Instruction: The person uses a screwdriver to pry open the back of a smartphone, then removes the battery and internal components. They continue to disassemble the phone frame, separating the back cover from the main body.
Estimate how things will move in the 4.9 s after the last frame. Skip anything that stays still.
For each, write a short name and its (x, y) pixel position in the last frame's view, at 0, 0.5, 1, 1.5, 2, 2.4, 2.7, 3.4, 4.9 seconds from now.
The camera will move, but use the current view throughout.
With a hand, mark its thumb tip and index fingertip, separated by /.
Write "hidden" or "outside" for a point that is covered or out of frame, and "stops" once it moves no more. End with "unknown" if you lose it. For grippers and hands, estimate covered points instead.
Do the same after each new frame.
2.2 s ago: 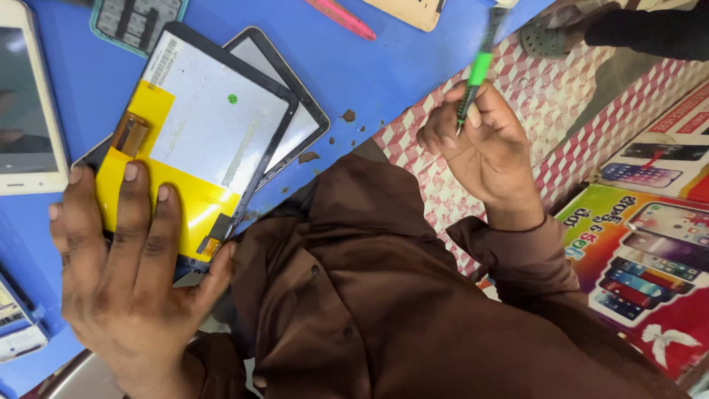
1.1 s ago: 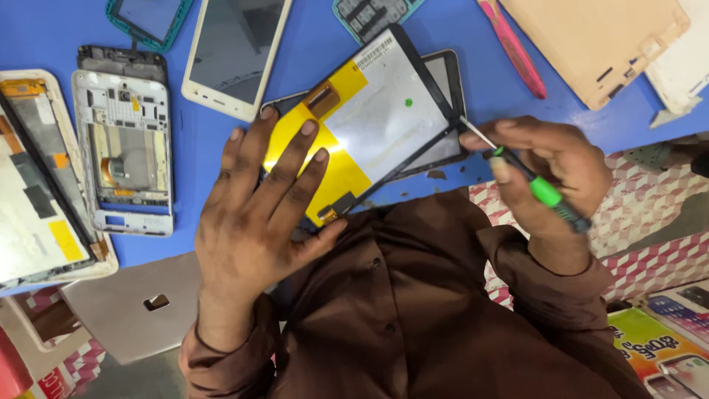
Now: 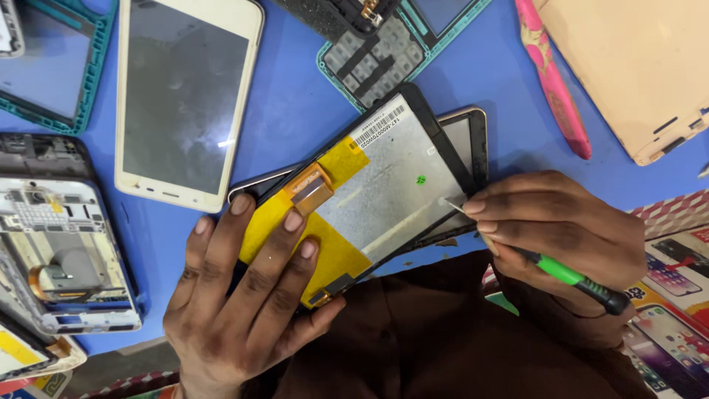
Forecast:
green and black screwdriver: (551, 266) (553, 271) (553, 268) (553, 272) (555, 275) (552, 273) (544, 272) (551, 288) (546, 284)
left hand: (341, 291)/(309, 238) (344, 290)/(310, 240) (344, 295)/(311, 243) (345, 295)/(310, 242) (345, 299)/(313, 244) (344, 303)/(309, 246) (344, 306)/(309, 245) (346, 314)/(308, 257) (345, 316)/(308, 258)
right hand: (479, 216)/(488, 213) (480, 222)/(494, 219) (471, 228)/(484, 222) (470, 222)/(484, 220) (476, 233)/(490, 230) (473, 219)/(483, 220) (479, 239)/(495, 234) (467, 248)/(480, 244) (470, 247)/(481, 244)

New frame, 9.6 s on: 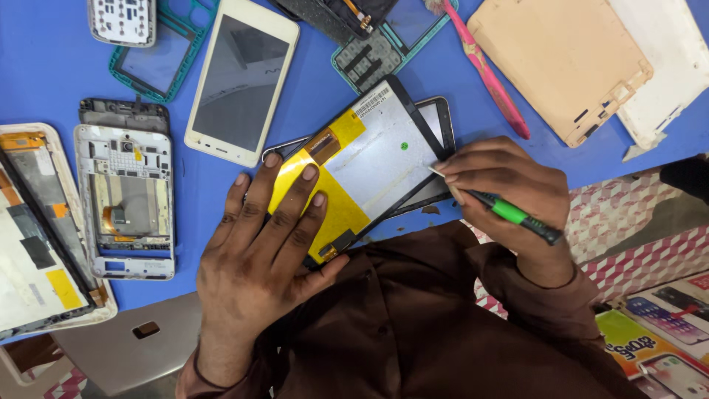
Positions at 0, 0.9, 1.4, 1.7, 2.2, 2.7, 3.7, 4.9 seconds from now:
green and black screwdriver: (502, 208) (507, 213) (542, 203) (478, 226) (481, 219) (493, 208) (501, 196) (505, 187)
left hand: (347, 251)/(318, 197) (349, 258)/(321, 200) (348, 261)/(321, 201) (351, 264)/(323, 204) (354, 264)/(324, 203) (353, 264)/(325, 202) stops
right hand: (449, 195)/(454, 182) (448, 207)/(458, 193) (541, 210)/(508, 169) (449, 206)/(456, 199) (478, 222)/(466, 202) (466, 199)/(481, 196) (472, 187)/(488, 186) (481, 176)/(496, 177)

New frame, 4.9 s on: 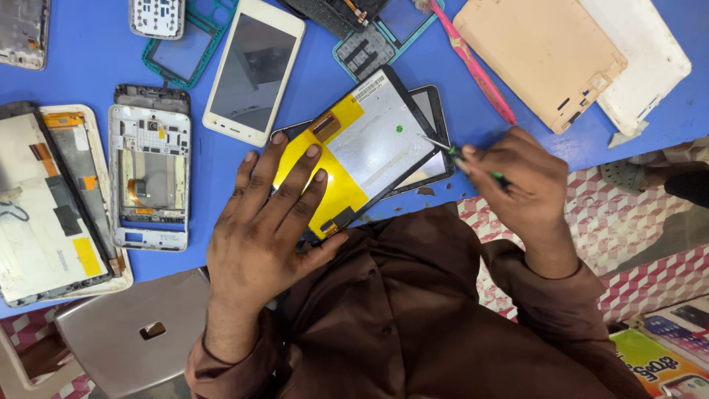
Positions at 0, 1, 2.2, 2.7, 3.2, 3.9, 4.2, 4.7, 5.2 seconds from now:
green and black screwdriver: (485, 168) (494, 157) outside (614, 130) (560, 114) (598, 165) (614, 170) (568, 115) (559, 104)
left hand: (345, 233)/(322, 178) (343, 235)/(319, 179) (249, 225)/(251, 208) (243, 223)/(250, 214) (240, 230)/(244, 221) (243, 229)/(251, 223) (247, 229)/(252, 224) (248, 228)/(253, 220) (259, 223)/(262, 215)
right hand: (464, 160)/(476, 159) (472, 145)/(486, 147) (695, 249)/(700, 216) (679, 98)/(600, 147) (601, 84)/(559, 119) (563, 161)/(552, 153) (571, 150)/(579, 135) (544, 116)/(539, 94) (542, 106)/(543, 129)

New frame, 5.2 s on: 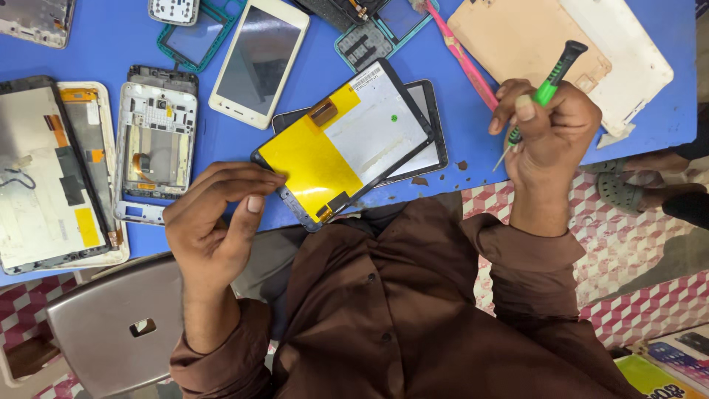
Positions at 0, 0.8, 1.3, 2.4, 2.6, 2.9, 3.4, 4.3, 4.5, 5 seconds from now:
green and black screwdriver: (541, 100) (534, 111) (525, 121) (531, 115) (528, 116) (537, 121) (554, 120) (555, 118) (558, 124) (554, 126)
left hand: (264, 192)/(266, 187) (267, 190)/(268, 185) (270, 192)/(271, 187) (273, 187)/(274, 182) stops
right hand: (524, 100)/(528, 125) (520, 111)/(507, 135) (514, 116)/(513, 137) (582, 100)/(539, 102) (578, 110)/(542, 92) (561, 124)/(542, 86) (570, 114)/(525, 143) (607, 108)/(536, 125) (600, 98)/(530, 137) (592, 109)/(547, 97)

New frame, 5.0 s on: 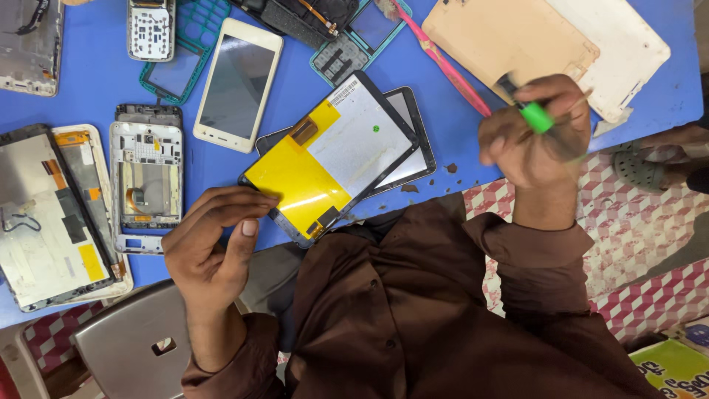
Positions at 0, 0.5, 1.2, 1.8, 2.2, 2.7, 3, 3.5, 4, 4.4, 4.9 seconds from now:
green and black screwdriver: (538, 119) (535, 109) (538, 105) (521, 104) (540, 101) (512, 114) (572, 74) (531, 97) (526, 99) (521, 98) (538, 77)
right hand: (577, 97)/(528, 90) (558, 114)/(508, 137) (575, 101)/(516, 117) (554, 92)/(528, 71) (572, 94)/(519, 120) (544, 115)/(541, 46) (567, 105)/(540, 66) (555, 96)/(512, 104) (546, 97)/(507, 104) (536, 101)/(507, 93) (484, 119)/(579, 29)

